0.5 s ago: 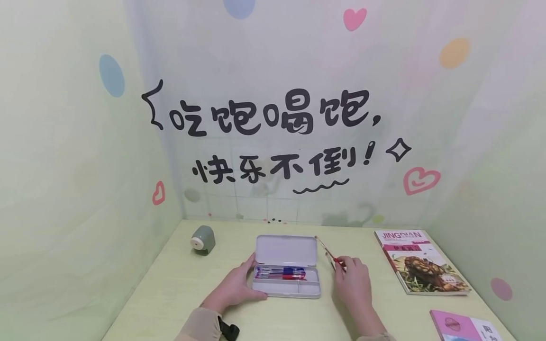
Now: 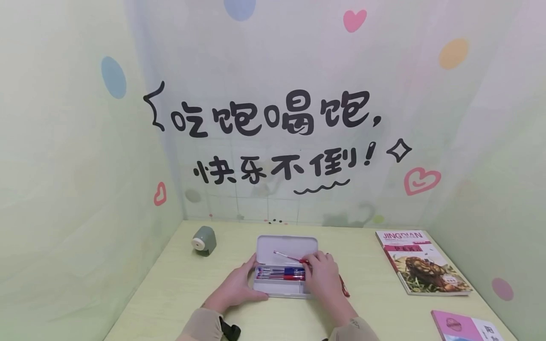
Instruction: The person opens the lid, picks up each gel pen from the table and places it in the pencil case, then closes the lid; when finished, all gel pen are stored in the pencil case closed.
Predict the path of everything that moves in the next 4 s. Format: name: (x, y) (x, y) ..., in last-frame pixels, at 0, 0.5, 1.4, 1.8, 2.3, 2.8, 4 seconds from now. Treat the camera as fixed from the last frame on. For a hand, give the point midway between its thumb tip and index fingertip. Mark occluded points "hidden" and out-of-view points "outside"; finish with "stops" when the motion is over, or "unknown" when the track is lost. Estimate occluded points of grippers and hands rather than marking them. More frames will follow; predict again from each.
red gel pen: (293, 259) (279, 268) (280, 270) hidden hidden hidden hidden
red gel pen: (340, 279) (340, 279) (340, 279) (339, 277) (338, 273) (338, 272) (311, 257)
right hand: (305, 266) (290, 270) (296, 265) (326, 262) (342, 272) (342, 280) (317, 263)

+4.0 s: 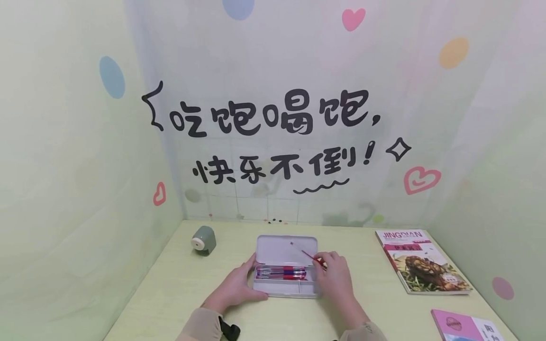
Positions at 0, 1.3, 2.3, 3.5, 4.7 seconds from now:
red gel pen: (310, 257) (279, 271) hidden hidden hidden
right hand: (316, 263) (287, 274) (309, 233) (308, 264) (308, 291)

